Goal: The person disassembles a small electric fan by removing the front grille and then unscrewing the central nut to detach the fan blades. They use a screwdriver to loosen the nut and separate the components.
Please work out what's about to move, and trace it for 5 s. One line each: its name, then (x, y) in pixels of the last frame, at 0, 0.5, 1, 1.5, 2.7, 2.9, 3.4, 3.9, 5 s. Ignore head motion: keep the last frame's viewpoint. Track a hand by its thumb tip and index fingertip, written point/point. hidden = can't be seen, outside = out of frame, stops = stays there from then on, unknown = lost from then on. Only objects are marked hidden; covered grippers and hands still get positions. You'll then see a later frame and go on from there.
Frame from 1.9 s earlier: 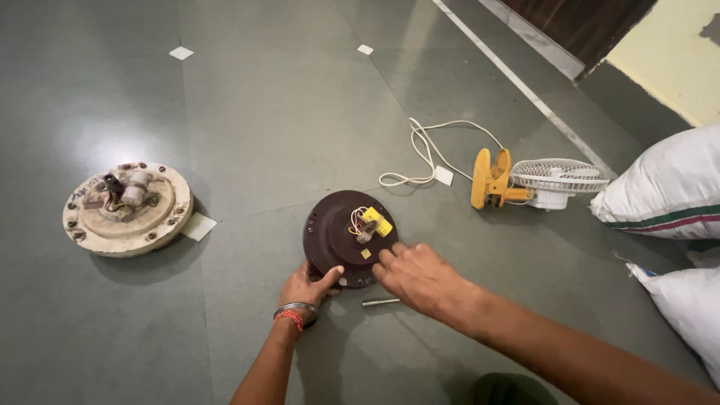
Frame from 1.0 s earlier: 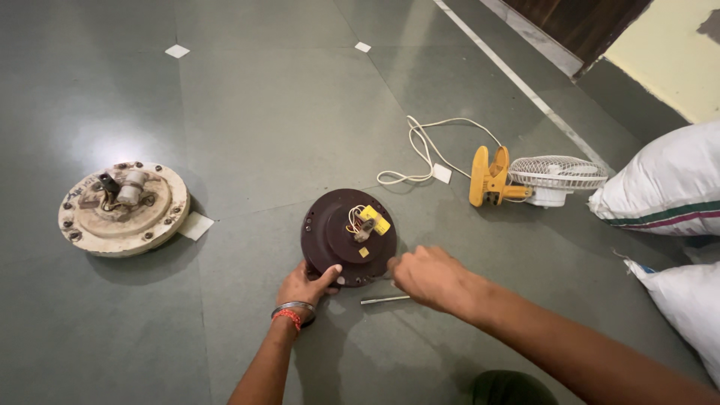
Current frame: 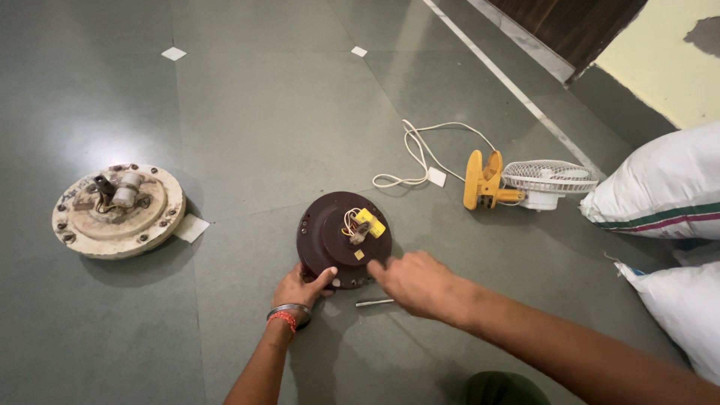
right hand: (396, 284)/(385, 271) (399, 285)/(399, 277) (391, 273)/(384, 267) (401, 276)/(388, 269) (387, 281)/(394, 278) (380, 275)/(385, 268) (393, 277)/(392, 265) (393, 293)/(396, 290) (390, 280)/(395, 281)

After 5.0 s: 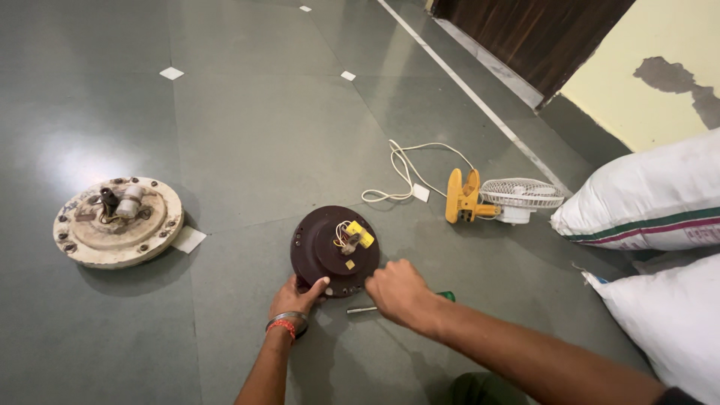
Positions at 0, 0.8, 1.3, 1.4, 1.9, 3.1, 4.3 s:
dark brown ceiling fan motor: (335, 251) (334, 253) (335, 252) (333, 252) (319, 248) (332, 244) (334, 257)
small dark green screwdriver: (362, 289) (369, 294) (378, 297) (378, 295) (390, 297) (383, 294) (365, 250)
yellow capacitor: (360, 234) (360, 234) (360, 234) (360, 234) (360, 234) (364, 202) (321, 226)
left hand: (327, 279)/(311, 280) (323, 279)/(314, 280) (319, 277)/(310, 276) (316, 274)/(310, 275) (294, 268)/(306, 282) (336, 217)/(316, 199) (329, 304)/(294, 262)
right hand: (379, 292)/(383, 293) (372, 309)/(380, 299) (373, 310)/(382, 302) (374, 309)/(383, 304) (382, 298)/(385, 300) (376, 295)/(376, 298) (359, 264)/(363, 242)

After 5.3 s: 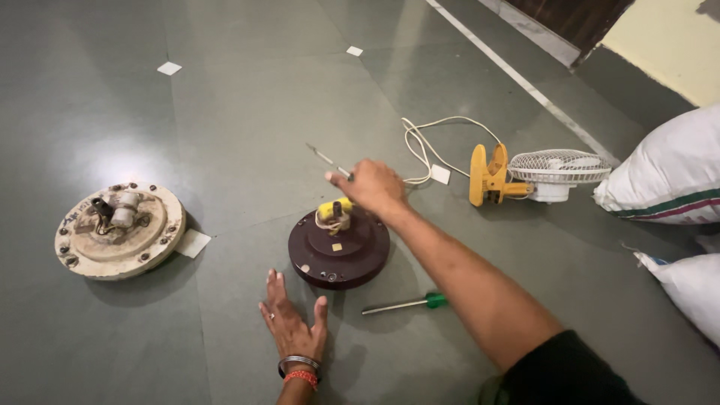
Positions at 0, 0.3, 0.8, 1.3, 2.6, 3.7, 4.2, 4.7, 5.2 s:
dark brown ceiling fan motor: (339, 245) (337, 246) (333, 254) (328, 260) (342, 252) (330, 257) stops
small dark green screwdriver: (340, 170) (341, 191) (317, 218) (309, 230) (342, 223) (299, 236) (322, 215) (315, 213) (339, 223)
left hand: (324, 298)/(278, 273) (323, 298)/(280, 273) (338, 304)/(310, 271) (323, 292)/(267, 274) (310, 286)/(268, 270) (300, 289)/(263, 275) (300, 291)/(263, 276) (294, 294)/(264, 278) (296, 293)/(269, 274)
right hand: (328, 179)/(356, 193) (340, 213)/(338, 194) (329, 233)/(315, 215) (324, 244)/(316, 229) (346, 233)/(362, 224) (316, 232)/(311, 226) (331, 229)/(347, 218) (322, 221)/(332, 212) (343, 237)/(345, 221)

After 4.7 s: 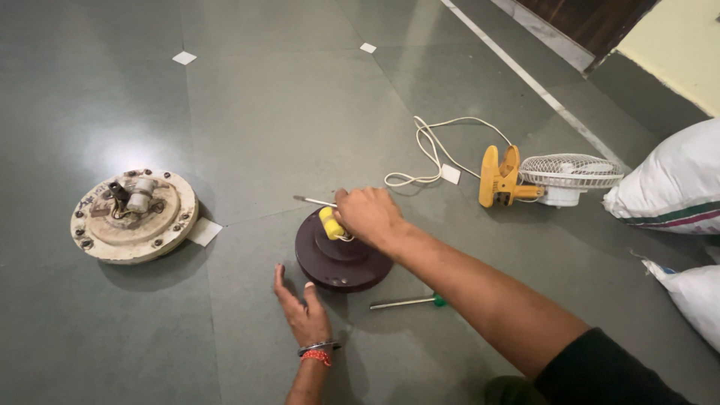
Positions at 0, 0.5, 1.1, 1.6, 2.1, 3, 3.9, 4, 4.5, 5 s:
small dark green screwdriver: (331, 205) (355, 216) (327, 203) (355, 193) (361, 210) (349, 209) (356, 213) (356, 212) (349, 211) (365, 210)
yellow capacitor: (331, 223) (331, 223) (331, 223) (331, 223) (362, 232) (355, 234) (345, 237) (345, 236) (341, 238) (352, 234)
left hand: (307, 284)/(277, 266) (309, 283)/(283, 263) (311, 282)/(287, 263) (312, 283)/(294, 264) (362, 249)/(342, 238) (350, 246)/(336, 240) (349, 242)/(336, 242) (351, 241)/(335, 241) (344, 240)/(329, 240) (354, 235)/(338, 225)
right hand: (337, 213)/(348, 204) (358, 230)/(361, 214) (340, 207)/(342, 202) (356, 207)/(369, 203) (360, 223)/(369, 220) (347, 227)/(354, 217) (348, 232)/(347, 221) (350, 233)/(350, 222) (346, 232)/(359, 213) (352, 228)/(362, 219)

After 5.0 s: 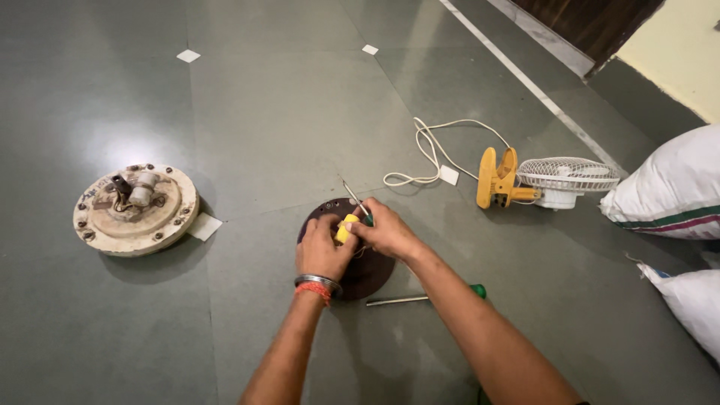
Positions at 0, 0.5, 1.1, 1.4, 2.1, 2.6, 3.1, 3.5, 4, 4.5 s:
small dark green screwdriver: (362, 208) (362, 211) (373, 209) (373, 209) (374, 208) (381, 211) (398, 246) (390, 280) (387, 288) (383, 288)
yellow capacitor: (347, 228) (349, 226) (346, 227) (347, 225) (335, 243) (329, 251) (324, 273) (338, 286) (350, 285) (341, 282)
left hand: (351, 233)/(336, 223) (350, 232)/(342, 225) (352, 226)/(344, 225) (352, 232)/(341, 223) (344, 251)/(327, 248) (343, 258)/(324, 247) (342, 268)/(330, 264) (354, 277)/(347, 271) (345, 267)/(341, 254) (336, 257)/(336, 255)
right hand: (349, 226)/(359, 218) (350, 225)/(348, 215) (352, 223)/(362, 224) (356, 219)/(361, 221) (356, 216)/(360, 218) (366, 215)/(369, 222) (387, 257)/(396, 242) (390, 289)/(391, 272) (388, 299)/(390, 281) (383, 297)/(382, 278)

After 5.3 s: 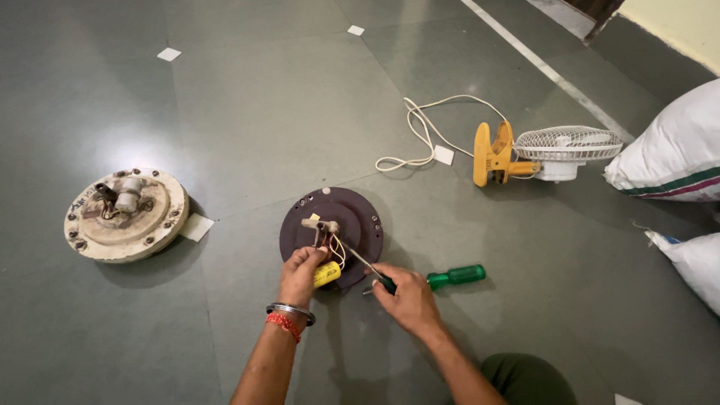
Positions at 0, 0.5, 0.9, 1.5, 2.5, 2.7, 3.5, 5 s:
small dark green screwdriver: (375, 271) (374, 273) (378, 272) (371, 272) (383, 241) (370, 239) (381, 237) (366, 236)
yellow capacitor: (326, 273) (331, 273) (332, 274) (332, 274) (334, 274) (332, 273) (347, 268) (341, 276)
left hand: (322, 249)/(321, 257) (326, 252)/(321, 241) (329, 252)/(326, 252) (328, 256)/(328, 249) (328, 253)/(330, 252) (327, 252)/(329, 250) (337, 243)/(337, 245) (334, 245)/(330, 241)
right hand: (376, 286)/(372, 268) (373, 283)/(371, 263) (375, 279)/(374, 260) (366, 281)/(362, 264) (360, 247)/(364, 242) (347, 247)/(354, 243) (365, 237)/(361, 239) (346, 243)/(353, 238)

